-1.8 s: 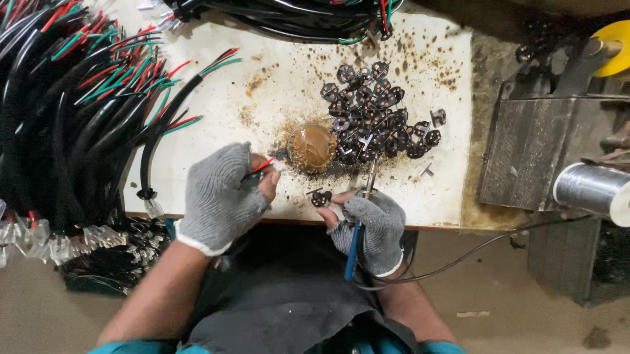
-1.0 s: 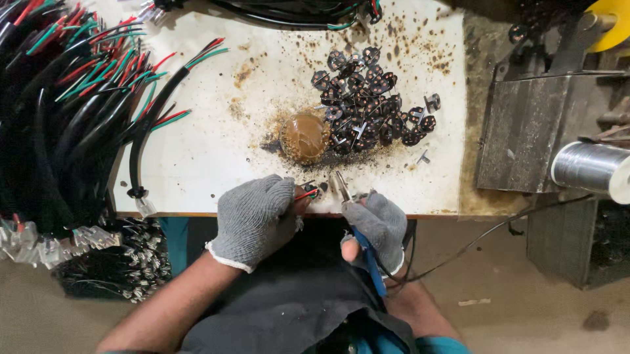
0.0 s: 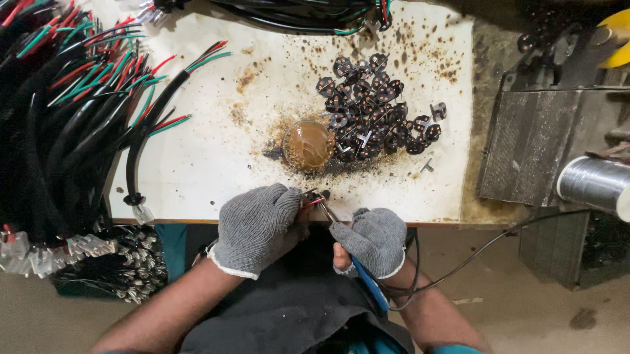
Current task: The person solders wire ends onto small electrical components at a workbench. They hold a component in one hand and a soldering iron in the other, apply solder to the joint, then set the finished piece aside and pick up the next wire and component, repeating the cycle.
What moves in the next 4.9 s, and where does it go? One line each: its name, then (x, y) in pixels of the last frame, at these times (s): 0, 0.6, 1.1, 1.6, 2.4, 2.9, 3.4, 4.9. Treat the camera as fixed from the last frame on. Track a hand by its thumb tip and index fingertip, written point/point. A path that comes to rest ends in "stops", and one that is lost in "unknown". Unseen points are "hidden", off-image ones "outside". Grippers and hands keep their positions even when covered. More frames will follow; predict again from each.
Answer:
blue-handled soldering iron: (353, 256) (353, 255) (360, 256) (360, 255) (353, 257) (369, 247) (364, 252) (372, 244)
right hand: (338, 245)/(333, 231) (337, 243)/(334, 229) (345, 246)/(340, 231) (344, 245)/(340, 230) (337, 245)/(332, 234) (350, 236)/(351, 224) (349, 238)/(347, 224) (354, 231)/(354, 216)

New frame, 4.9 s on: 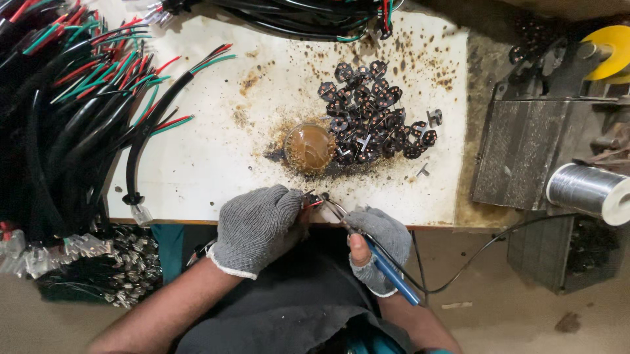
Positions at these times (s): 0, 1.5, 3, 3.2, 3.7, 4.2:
blue-handled soldering iron: (369, 246) (370, 230) (369, 235) (371, 237) (366, 238) (365, 240)
black cable with red and green wires: (304, 207) (298, 200) (295, 217) (296, 218) (295, 230) (296, 229)
small round black component: (315, 200) (325, 200) (314, 198) (314, 201) (314, 211) (292, 193)
left hand: (305, 210)/(292, 209) (292, 211)/(295, 197) (300, 221)/(299, 219) (302, 222)/(302, 222) (303, 238)/(301, 236) (301, 237)/(302, 223)
right hand: (351, 234)/(351, 219) (333, 211)/(334, 196) (317, 224)/(328, 218) (317, 226)/(326, 219) (314, 227)/(322, 229) (318, 230)/(321, 230)

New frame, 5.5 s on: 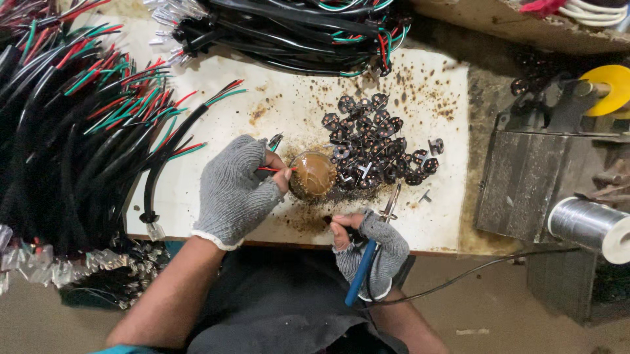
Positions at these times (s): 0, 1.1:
blue-handled soldering iron: (372, 245) (339, 245)
black cable with red and green wires: (264, 169) (305, 229)
left hand: (287, 174)/(276, 174) (293, 248)/(295, 238)
right hand: (335, 223)/(341, 219) (319, 230)/(318, 225)

